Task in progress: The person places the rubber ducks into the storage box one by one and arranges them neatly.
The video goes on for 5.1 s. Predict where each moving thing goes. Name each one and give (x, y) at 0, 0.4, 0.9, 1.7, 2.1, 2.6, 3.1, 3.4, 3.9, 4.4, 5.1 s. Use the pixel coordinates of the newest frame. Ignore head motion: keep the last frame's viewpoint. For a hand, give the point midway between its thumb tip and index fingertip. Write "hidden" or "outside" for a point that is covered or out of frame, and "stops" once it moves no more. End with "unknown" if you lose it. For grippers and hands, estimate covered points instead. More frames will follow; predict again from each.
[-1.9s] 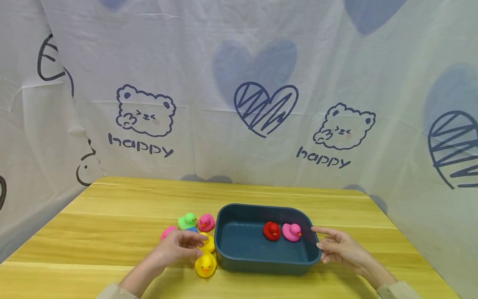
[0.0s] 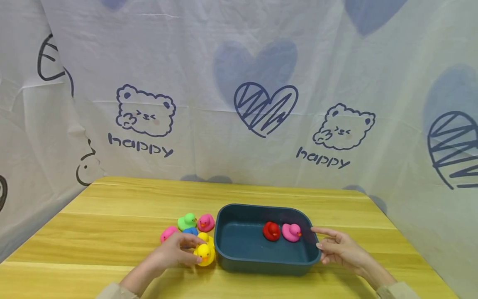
yellow rubber duck: (205, 254) (200, 243) (210, 228) (244, 214) (251, 212) (257, 216) (258, 221) (256, 224) (257, 228) (253, 228) (253, 228)
left hand: (205, 247) (204, 236) (211, 223) (242, 210) (249, 207) (254, 211) (252, 216) (251, 218) (252, 221) (248, 216) (247, 210)

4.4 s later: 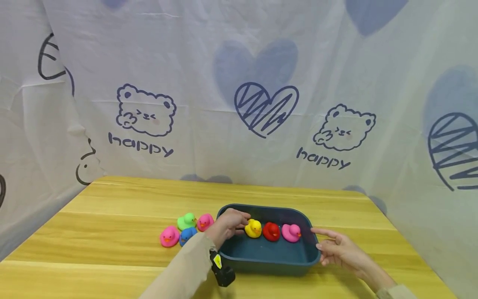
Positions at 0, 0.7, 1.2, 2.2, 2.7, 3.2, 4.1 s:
left hand: (248, 217) (247, 210) (240, 206) (207, 205) (190, 210) (177, 217) (173, 230)

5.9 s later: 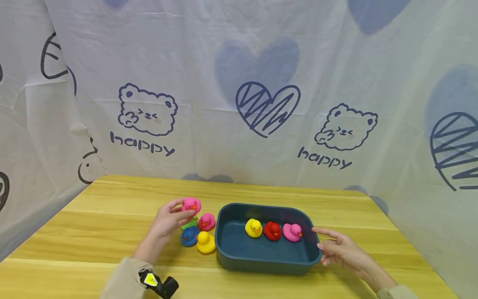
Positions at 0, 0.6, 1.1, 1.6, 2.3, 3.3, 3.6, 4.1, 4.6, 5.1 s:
pink rubber duck: (191, 206) (223, 201) (237, 205) (241, 209) (242, 211) (240, 223) (238, 224) (237, 225) (237, 225) (234, 222)
left hand: (194, 202) (223, 198) (236, 202) (238, 205) (239, 206) (238, 217) (238, 217) (236, 217) (236, 217) (228, 214)

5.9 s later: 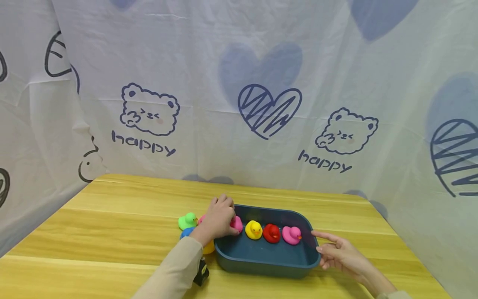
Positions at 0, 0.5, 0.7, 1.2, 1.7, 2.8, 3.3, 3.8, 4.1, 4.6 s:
blue rubber duck: (187, 233) (187, 233) (187, 233) (187, 233) (187, 233) (187, 233) (190, 235) (189, 236) (189, 235) (188, 223)
left hand: (234, 225) (236, 216) (234, 212) (228, 210) (217, 212) (192, 223) (190, 229) (191, 230) (190, 229) (189, 222)

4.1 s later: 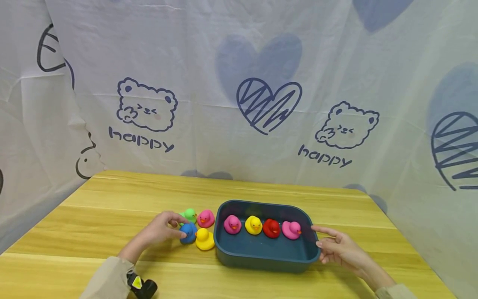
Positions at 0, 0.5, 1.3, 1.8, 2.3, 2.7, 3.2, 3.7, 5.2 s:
blue rubber duck: (188, 233) (187, 221) (207, 204) (226, 203) (243, 205) (256, 210) (267, 216) (274, 224) (296, 250)
left hand: (190, 225) (189, 218) (210, 200) (227, 202) (242, 205) (252, 208) (263, 211) (271, 218) (286, 241)

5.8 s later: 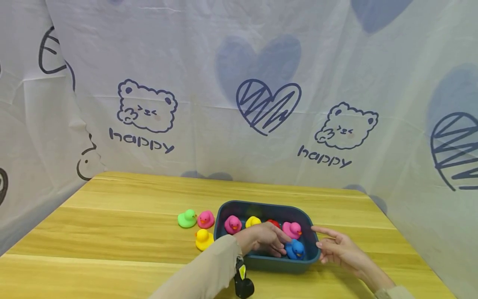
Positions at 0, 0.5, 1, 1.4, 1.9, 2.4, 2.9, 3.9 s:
left hand: (284, 240) (284, 235) (278, 221) (269, 217) (251, 213) (232, 209) (214, 208) (202, 221)

